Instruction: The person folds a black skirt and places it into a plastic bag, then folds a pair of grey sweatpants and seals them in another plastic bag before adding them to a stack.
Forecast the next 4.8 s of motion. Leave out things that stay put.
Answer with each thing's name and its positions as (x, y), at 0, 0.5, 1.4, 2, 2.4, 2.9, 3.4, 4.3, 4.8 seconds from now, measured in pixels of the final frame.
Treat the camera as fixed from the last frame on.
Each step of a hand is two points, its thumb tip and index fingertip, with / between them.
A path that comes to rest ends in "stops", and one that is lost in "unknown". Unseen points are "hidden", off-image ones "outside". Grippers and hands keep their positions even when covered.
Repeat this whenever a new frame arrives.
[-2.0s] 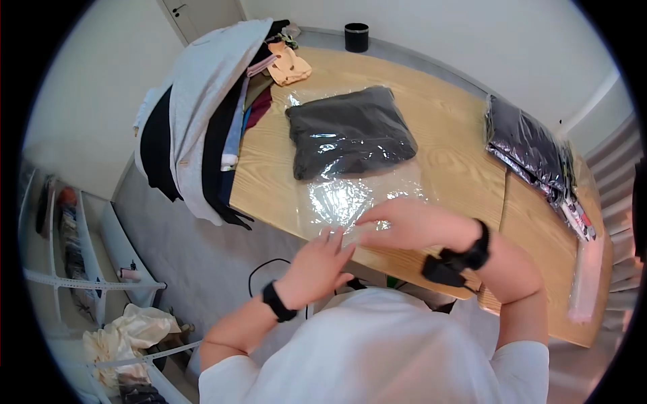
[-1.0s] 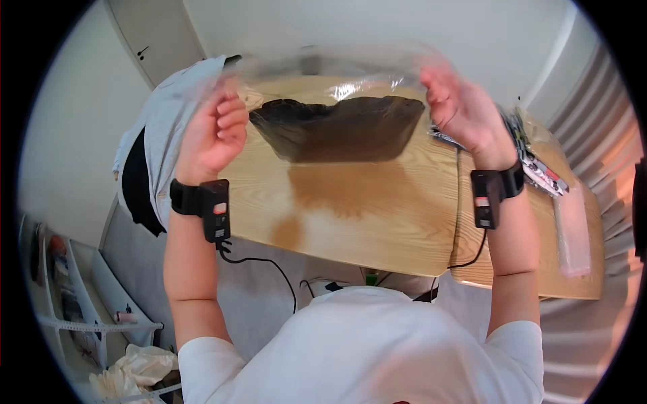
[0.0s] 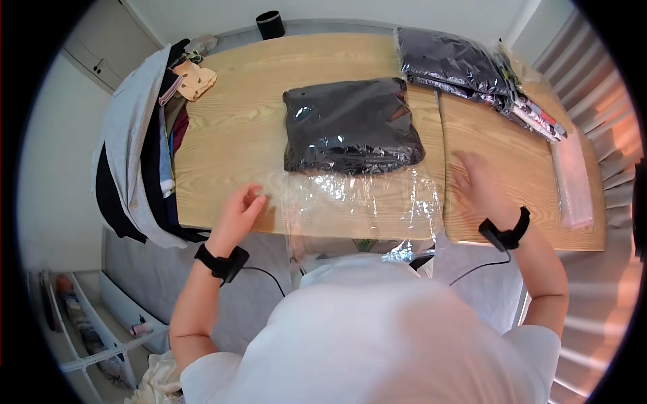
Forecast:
black skirt in clear plastic bag: (352, 126) (351, 127) (367, 161) (375, 158) (375, 162) (376, 163) (374, 161) (363, 161) (359, 160)
left hand: (264, 196)/(266, 190) (288, 191)/(311, 174) (245, 61)/(270, 70) (306, 186)/(318, 198) (298, 183)/(307, 197) (293, 176)/(302, 189) (293, 174)/(303, 188) (289, 177)/(296, 192) (361, 178)/(370, 143)
right hand: (451, 175)/(450, 164) (423, 186)/(405, 163) (494, 69)/(474, 76) (454, 190)/(443, 196) (461, 182)/(449, 195) (455, 165)/(446, 175) (461, 177)/(453, 189) (388, 167)/(395, 138) (388, 164)/(399, 134)

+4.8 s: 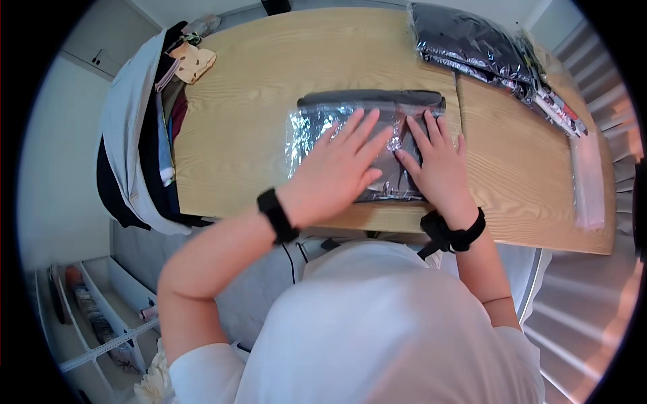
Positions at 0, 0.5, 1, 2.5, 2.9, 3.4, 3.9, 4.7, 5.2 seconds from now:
black skirt in clear plastic bag: (370, 145) (377, 142) (374, 136) (373, 136) (374, 137) (381, 135) (380, 94) (392, 136) (391, 151)
left hand: (372, 168)/(382, 130) (368, 168)/(381, 128) (369, 165)/(377, 129) (358, 174)/(369, 135) (319, 188)/(330, 165) (316, 185)/(326, 151) (275, 74)/(276, 58) (322, 143)/(313, 146) (359, 152)/(369, 115)
right hand: (402, 151)/(415, 118) (384, 160)/(388, 125) (382, 159)/(385, 125) (378, 166)/(384, 126) (451, 183)/(443, 168) (458, 176)/(458, 161) (465, 112)/(475, 91) (456, 137)/(459, 134) (389, 170)/(396, 136)

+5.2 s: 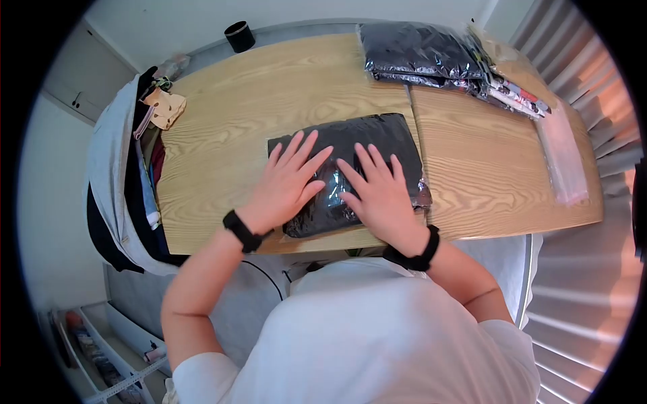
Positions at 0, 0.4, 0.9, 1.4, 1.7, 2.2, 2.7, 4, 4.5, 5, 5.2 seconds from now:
black skirt in clear plastic bag: (346, 174) (345, 174) (346, 174) (344, 173) (344, 171) (349, 147) (368, 153) (421, 34) (416, 37) stops
grey sweatpants: (114, 170) (114, 170) (114, 170) (114, 170) (114, 170) (114, 170) (114, 170) (114, 170) (114, 170) (113, 162) (110, 155)
right hand: (348, 191)/(349, 159) (335, 183)/(338, 152) (337, 185)/(340, 151) (399, 215)/(398, 163) (401, 207)/(403, 157) (382, 188)/(373, 186) (398, 143)/(386, 133) (456, 41)/(464, 38) (400, 68)/(395, 66) (357, 118)/(351, 115) (357, 119)/(351, 117)

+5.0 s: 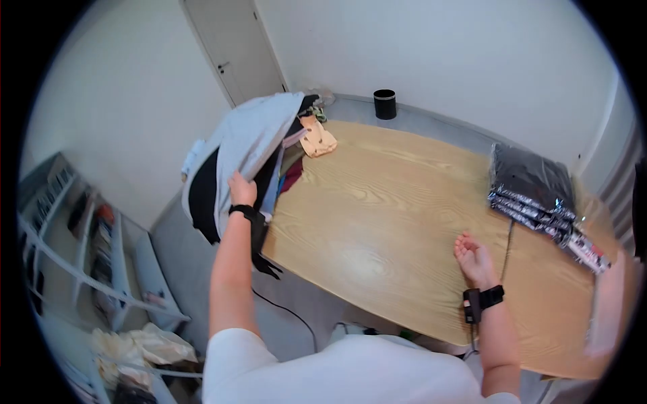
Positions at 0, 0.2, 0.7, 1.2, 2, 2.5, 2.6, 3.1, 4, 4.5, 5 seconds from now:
grey sweatpants: (248, 146) (249, 139) (275, 145) (357, 233) (367, 234) (244, 252) (219, 264) (212, 304) (237, 268) (241, 258) (252, 281)
left hand: (252, 180)/(239, 170) (246, 173)/(240, 172) (342, 156)/(340, 160) (425, 216)/(431, 203) (328, 174)/(324, 180) (173, 223)/(181, 214) (146, 237)/(151, 227) (144, 290)/(137, 269) (175, 242)/(177, 246) (234, 253)/(214, 234) (229, 276)/(221, 237)
right hand: (468, 235)/(465, 230) (468, 235)/(464, 232) (432, 260)/(426, 246) (433, 252)/(423, 251) (429, 253)/(420, 256) (294, 286)/(294, 288) (279, 293)/(282, 292) (254, 256)/(253, 224) (239, 216)/(237, 215) (233, 239)/(228, 238) (234, 264)/(233, 254)

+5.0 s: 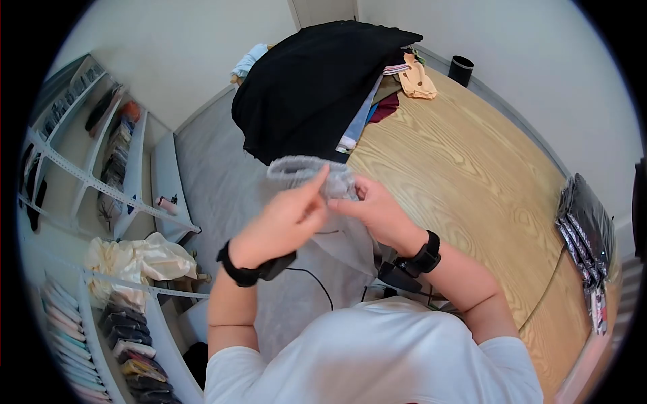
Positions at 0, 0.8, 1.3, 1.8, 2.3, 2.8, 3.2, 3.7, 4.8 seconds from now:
grey sweatpants: (334, 222) (337, 197) (229, 128) (296, 151) (613, 222) (473, 272) (498, 286) (505, 295) (498, 288)
left hand: (318, 215)/(320, 158) (298, 156)/(297, 131) unknown
right hand: (332, 200)/(326, 185) (366, 209)/(366, 171) (348, 215)/(350, 200) (420, 222)/(406, 207) unknown

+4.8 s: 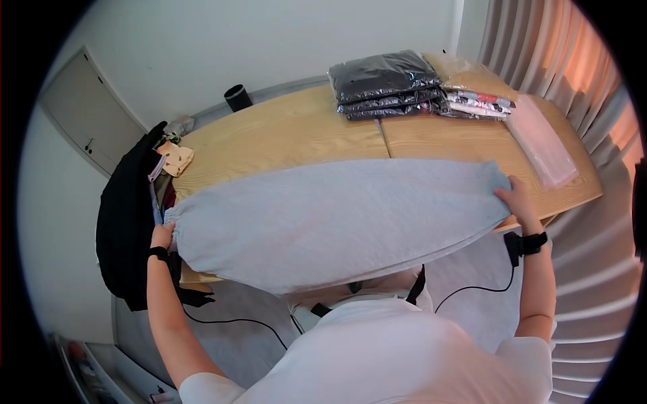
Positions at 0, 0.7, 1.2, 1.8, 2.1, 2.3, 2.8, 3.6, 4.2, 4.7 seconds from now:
grey sweatpants: (334, 220) (353, 192) (359, 192) (346, 201) (343, 206) (346, 203) (341, 207) (336, 206) (334, 198) (352, 197)
left hand: (173, 219)/(166, 226) (298, 234)/(292, 215) (320, 244)/(325, 224) (299, 240)/(310, 225) (311, 270)/(320, 256) (235, 237)/(237, 220) (224, 242)/(225, 222) (194, 195)/(196, 196) (223, 211)/(219, 189) (332, 263)/(340, 235)
right hand: (498, 186)/(504, 179) (519, 173)/(520, 178) (523, 178)/(524, 185) (529, 179)/(528, 184) (523, 173)/(524, 179) (520, 179)/(526, 185) (501, 172)/(506, 160) (364, 258)/(351, 250) (364, 258)/(353, 251) (365, 255)/(360, 246)

